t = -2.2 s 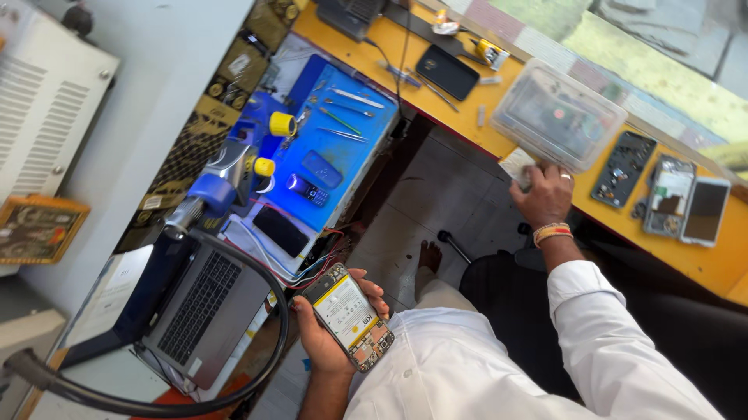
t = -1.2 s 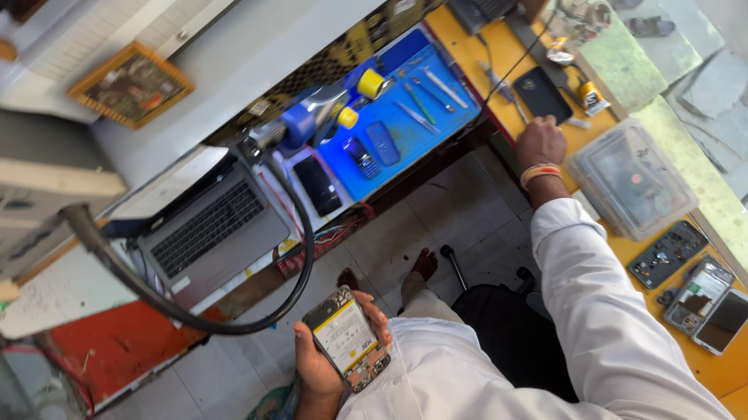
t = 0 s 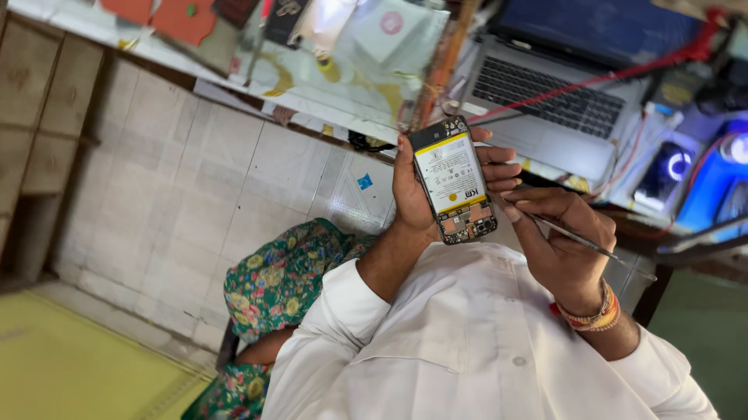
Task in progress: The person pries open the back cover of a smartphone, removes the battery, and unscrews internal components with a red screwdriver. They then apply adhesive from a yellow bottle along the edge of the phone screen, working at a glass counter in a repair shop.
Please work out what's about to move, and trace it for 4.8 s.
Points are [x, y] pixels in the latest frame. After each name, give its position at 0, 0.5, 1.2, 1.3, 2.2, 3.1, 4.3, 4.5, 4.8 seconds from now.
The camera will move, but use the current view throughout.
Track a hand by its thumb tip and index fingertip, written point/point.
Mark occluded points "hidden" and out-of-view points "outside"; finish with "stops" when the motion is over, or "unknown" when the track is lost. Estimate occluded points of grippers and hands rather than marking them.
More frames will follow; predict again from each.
opened smartphone with cracked screen: [452, 181] [402, 165] [255, 62] [236, 47] [165, 2] outside outside outside outside
white and yellow phone battery: [450, 174] [395, 159] [239, 50] [221, 35] outside outside outside outside outside
thin metal pry tool: [573, 236] [514, 184] [320, 108] [299, 100] [245, 20] [141, 19] [193, 19] [190, 5] outside
left hand: [395, 138]/[482, 139] [337, 139]/[415, 114] [199, 42]/[275, 19] [182, 22]/[259, 5] outside outside outside outside outside
right hand: [511, 205]/[526, 205] [445, 168]/[457, 162] [265, 60]/[263, 58] [246, 48]/[242, 43] outside outside outside outside outside

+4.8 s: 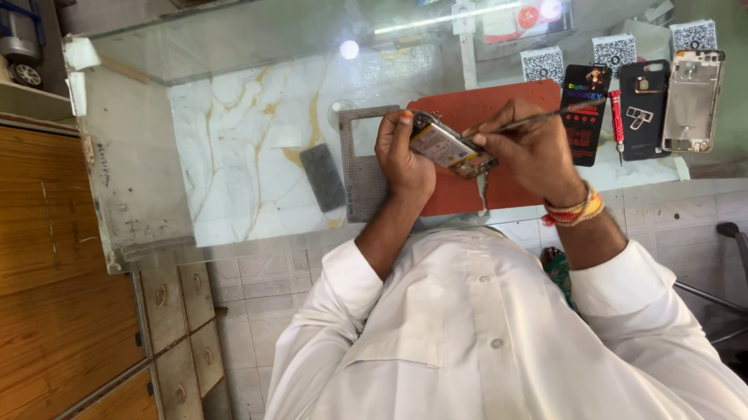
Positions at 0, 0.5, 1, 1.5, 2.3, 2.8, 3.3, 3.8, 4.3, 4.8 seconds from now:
opened smartphone with cracked screen: [451, 146] [449, 160] [442, 171] [453, 167] [452, 163] [405, 100] [411, 110] [426, 121] [440, 142] [429, 159]
white and yellow phone battery: [442, 146] [442, 162] [446, 177] [447, 177] [425, 201] [436, 197] [530, 104] stops
thin metal pry tool: [533, 119] [524, 145] [503, 136] [517, 139] [443, 235] [448, 210] [535, 115] [520, 132] [511, 159] [515, 165]
left hand: [404, 116]/[411, 115] [405, 135]/[414, 128] [436, 181]/[432, 172] [441, 180]/[431, 170] [426, 148]/[430, 126] [378, 122]/[383, 107] [387, 139]/[391, 123] [402, 153]/[400, 135] [403, 152]/[422, 145] [387, 133]/[459, 132]
right hand: [482, 136]/[487, 134] [472, 158]/[476, 154] [456, 164]/[464, 161] [479, 148]/[482, 150] [439, 228]/[437, 193] [447, 221]/[448, 174] [525, 131]/[556, 96] [485, 145]/[491, 130] [467, 177]/[463, 171] [467, 186]/[464, 179]

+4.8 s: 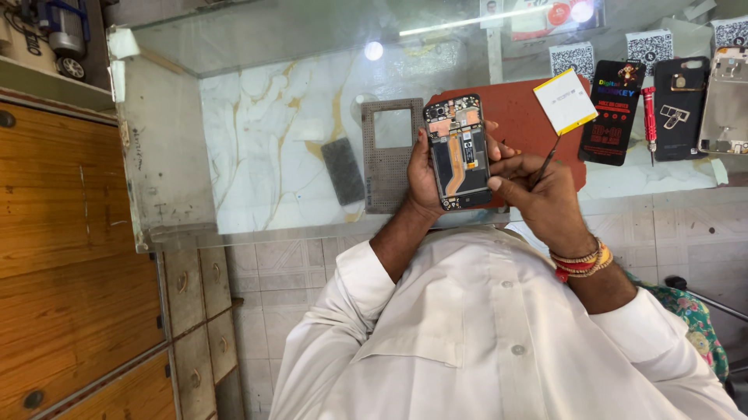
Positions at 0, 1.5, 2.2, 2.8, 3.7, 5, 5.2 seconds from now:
opened smartphone with cracked screen: [458, 153] [469, 153] [473, 156] [456, 163] [465, 158] [464, 152] [465, 152]
thin metal pry tool: [547, 161] [600, 95] [583, 120] stops
left hand: [417, 125]/[490, 126] [428, 116]/[494, 124] [437, 117]/[488, 112] [426, 131]/[469, 127] [421, 124]/[485, 124] [421, 133]/[478, 120] [425, 127]/[479, 112]
right hand: [495, 182]/[492, 174] [572, 127]/[584, 120] [496, 132]/[502, 136] [481, 155]/[482, 142] [497, 201]/[503, 201] [457, 211]/[476, 166] [468, 206]/[483, 165]

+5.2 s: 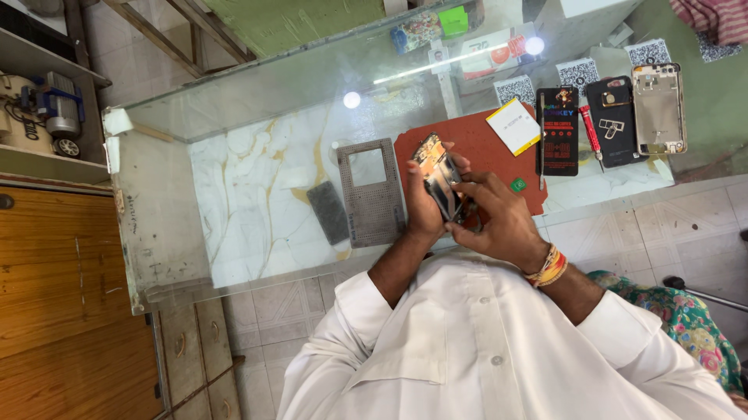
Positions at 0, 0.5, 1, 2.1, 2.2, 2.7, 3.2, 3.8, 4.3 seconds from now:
opened smartphone with cracked screen: [442, 178] [473, 171] [452, 173] [433, 163] [434, 161] [429, 150] [446, 151] [459, 146] [460, 147]
yellow squeeze bottle with needle tip: hidden hidden hidden hidden hidden [590, 171] [644, 277] [479, 186] [473, 188]
left hand: [403, 161]/[450, 142] [422, 140]/[477, 127] [399, 143]/[467, 121] [379, 153]/[422, 119] [377, 151]/[420, 115] [374, 137]/[420, 101] [400, 118]/[456, 110] [421, 119]/[478, 113] [426, 125]/[481, 117]
right hand: [452, 228]/[460, 188] [517, 189]/[467, 177] [498, 183]/[462, 179] [550, 155]/[567, 138] [556, 151]/[573, 128] [563, 161]/[587, 148] [623, 271]/[658, 267] [465, 195]/[486, 164] [460, 195]/[479, 167]

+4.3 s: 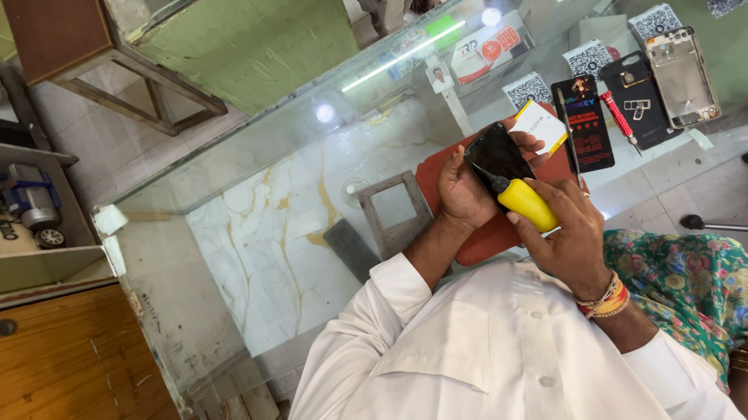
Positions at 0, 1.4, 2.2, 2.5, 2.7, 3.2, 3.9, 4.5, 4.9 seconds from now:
yellow squeeze bottle with needle tip: [526, 204] [531, 200] [534, 202] [538, 204] [538, 206] [541, 215] [549, 228] [554, 236] [559, 243]
left hand: [456, 147]/[511, 126] [463, 145]/[506, 129] [463, 146]/[508, 125] [468, 143]/[507, 131] [467, 144]/[506, 130] [466, 142]/[504, 126] stops
right hand: [512, 214]/[528, 181] [521, 210]/[534, 176] [522, 210]/[535, 172] [525, 213]/[540, 176] [527, 216]/[540, 179] [530, 225]/[545, 188] [539, 234]/[554, 203] [545, 241]/[560, 210] [549, 247]/[564, 216]

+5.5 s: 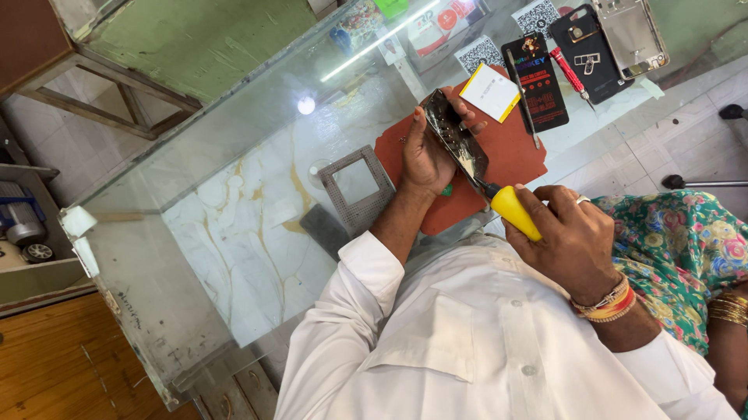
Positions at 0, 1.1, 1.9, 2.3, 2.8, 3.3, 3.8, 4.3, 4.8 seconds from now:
opened smartphone with cracked screen: [453, 135] [453, 136] [454, 135] [455, 136] [454, 137] [469, 162] [473, 165] stops
yellow squeeze bottle with needle tip: [514, 211] [518, 218] [520, 221] [524, 226] [527, 227] [541, 144] [537, 110] [522, 107] [522, 107]
left hand: [414, 108]/[451, 89] [411, 109]/[448, 90] [412, 105]/[449, 88] [412, 108]/[449, 90] [411, 108]/[451, 92] [438, 107]/[504, 118] [446, 107]/[508, 119] stops
right hand: [508, 218]/[518, 187] [512, 225]/[523, 197] [514, 224]/[523, 197] [518, 231]/[528, 204] [520, 232]/[531, 204] [528, 161]/[546, 121] [539, 128]/[536, 90] [530, 123]/[520, 86] [529, 121]/[518, 87]

